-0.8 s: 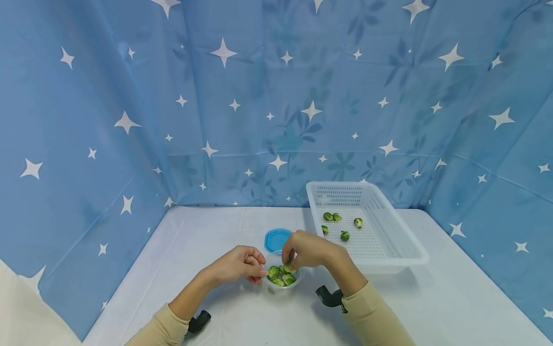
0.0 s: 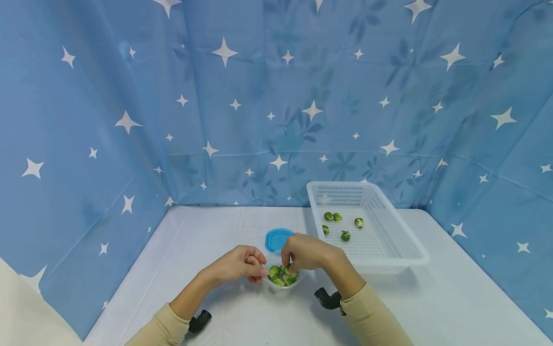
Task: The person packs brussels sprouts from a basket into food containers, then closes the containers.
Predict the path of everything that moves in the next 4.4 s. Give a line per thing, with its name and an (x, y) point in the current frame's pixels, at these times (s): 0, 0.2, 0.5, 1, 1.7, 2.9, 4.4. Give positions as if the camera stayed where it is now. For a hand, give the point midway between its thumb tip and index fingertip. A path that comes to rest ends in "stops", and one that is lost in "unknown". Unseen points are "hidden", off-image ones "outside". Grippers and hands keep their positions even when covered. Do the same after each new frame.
right hand: (291, 272) (291, 273) (291, 272) (292, 273) (292, 272) (302, 207) (329, 191)

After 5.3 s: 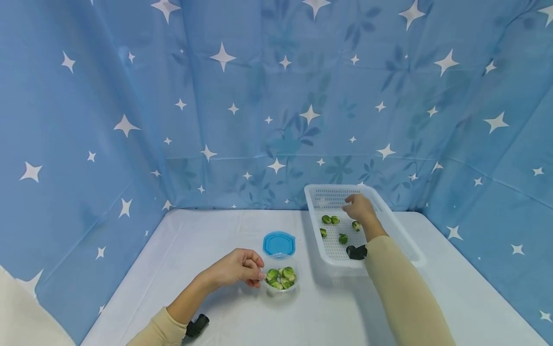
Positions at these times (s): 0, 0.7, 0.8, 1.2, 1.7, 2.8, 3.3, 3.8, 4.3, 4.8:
pale green brussels sprout: (356, 226) (356, 226) (356, 227) (353, 229) (350, 230) (339, 199) (323, 190) (310, 194) (301, 205) (296, 215)
right hand: (349, 204) (356, 216) (356, 219) (355, 227) (353, 230) (339, 201) (322, 191) (310, 196) (301, 206) (296, 217)

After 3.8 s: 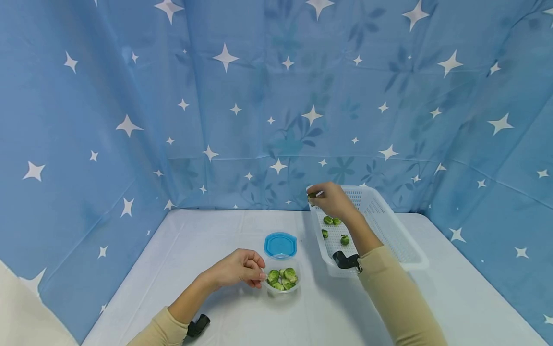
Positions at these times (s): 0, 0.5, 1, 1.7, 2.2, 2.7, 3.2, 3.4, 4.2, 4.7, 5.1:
pale green brussels sprout: (312, 195) (303, 206) (298, 216) (292, 230) (283, 247) (280, 256) (280, 260) (281, 261) (281, 266) stops
right hand: (312, 197) (303, 207) (298, 218) (292, 231) (285, 247) (282, 259) (282, 265) (283, 267) (282, 271) (281, 271) (281, 250)

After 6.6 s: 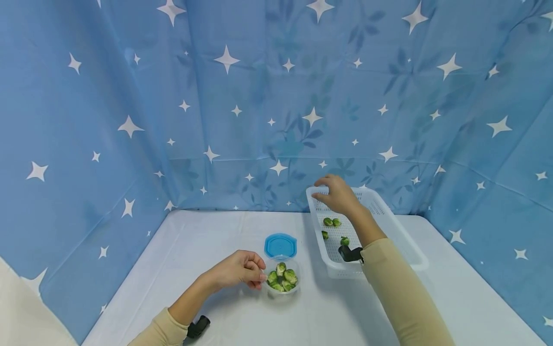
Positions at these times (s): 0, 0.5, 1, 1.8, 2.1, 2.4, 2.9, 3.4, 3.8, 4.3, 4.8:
green brussels sprout: (327, 222) (327, 222) (327, 222) (327, 221) (329, 226) (330, 231) (332, 234) (330, 231) (333, 224) (333, 202) (323, 192)
right hand: (318, 191) (327, 195) (329, 209) (330, 222) (332, 228) (333, 230) (335, 234) (333, 232) (335, 223) (334, 201) (322, 192)

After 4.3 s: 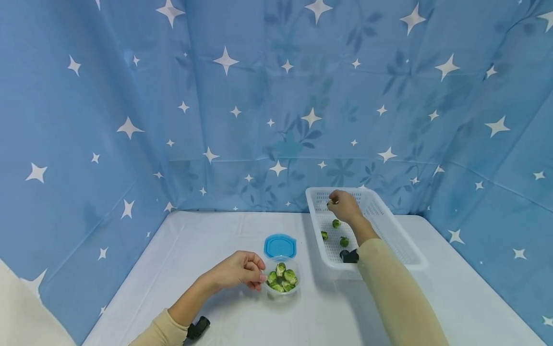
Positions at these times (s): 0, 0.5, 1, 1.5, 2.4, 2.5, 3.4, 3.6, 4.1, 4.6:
green brussels sprout: (332, 202) (322, 192) (307, 189) (295, 199) (289, 228) (288, 229) (284, 247) (283, 249) (283, 256) (280, 272)
right hand: (333, 201) (321, 192) (306, 191) (295, 200) (289, 230) (289, 231) (284, 250) (283, 251) (283, 259) (283, 275)

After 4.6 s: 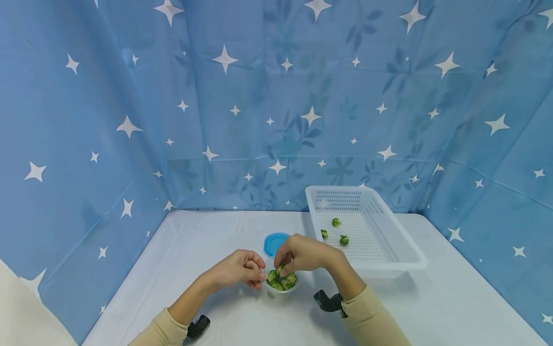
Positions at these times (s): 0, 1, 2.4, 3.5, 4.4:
green brussels sprout: (280, 271) (282, 282) stops
right hand: (282, 274) (284, 288) (283, 284) (295, 221) (322, 198)

